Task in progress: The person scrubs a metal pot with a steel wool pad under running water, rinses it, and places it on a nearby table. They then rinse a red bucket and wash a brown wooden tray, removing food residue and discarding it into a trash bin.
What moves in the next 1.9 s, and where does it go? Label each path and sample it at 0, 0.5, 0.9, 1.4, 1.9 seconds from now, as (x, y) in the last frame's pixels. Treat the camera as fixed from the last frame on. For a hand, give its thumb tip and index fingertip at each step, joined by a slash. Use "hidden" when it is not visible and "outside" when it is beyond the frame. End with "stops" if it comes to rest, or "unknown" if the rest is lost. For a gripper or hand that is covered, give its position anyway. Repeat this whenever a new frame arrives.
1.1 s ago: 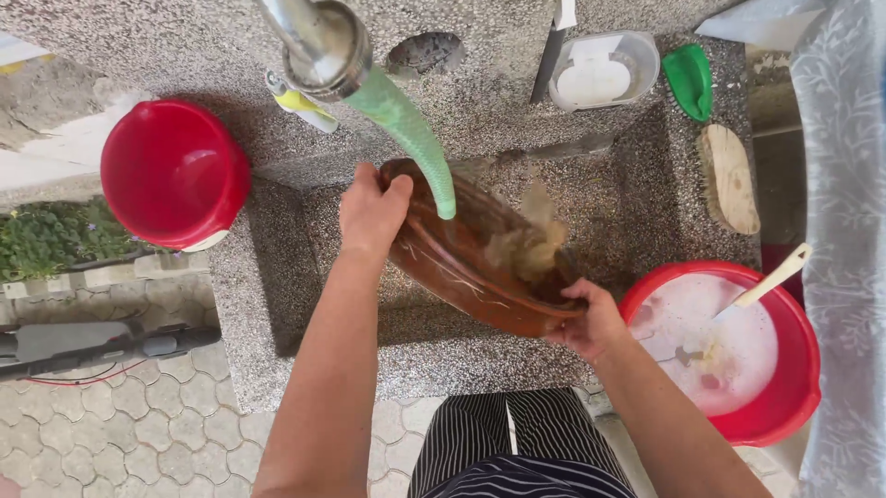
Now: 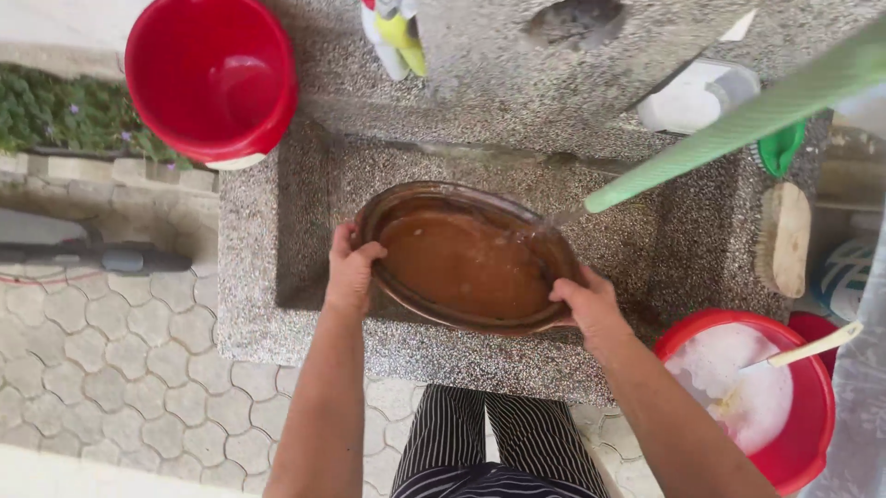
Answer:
oval brown clay dish: (468, 259) (519, 286) (523, 250) hidden hidden
round brown clay pot: hidden hidden hidden (451, 201) (503, 253)
left hand: (384, 252)/(369, 225) (419, 243)/(421, 241) (428, 235)/(429, 215) (442, 194)/(386, 195) (481, 229)/(426, 217)
right hand: (547, 295)/(557, 263) (589, 303)/(609, 274) (637, 254)/(646, 231) (498, 216)/(498, 210) (546, 231)/(549, 219)

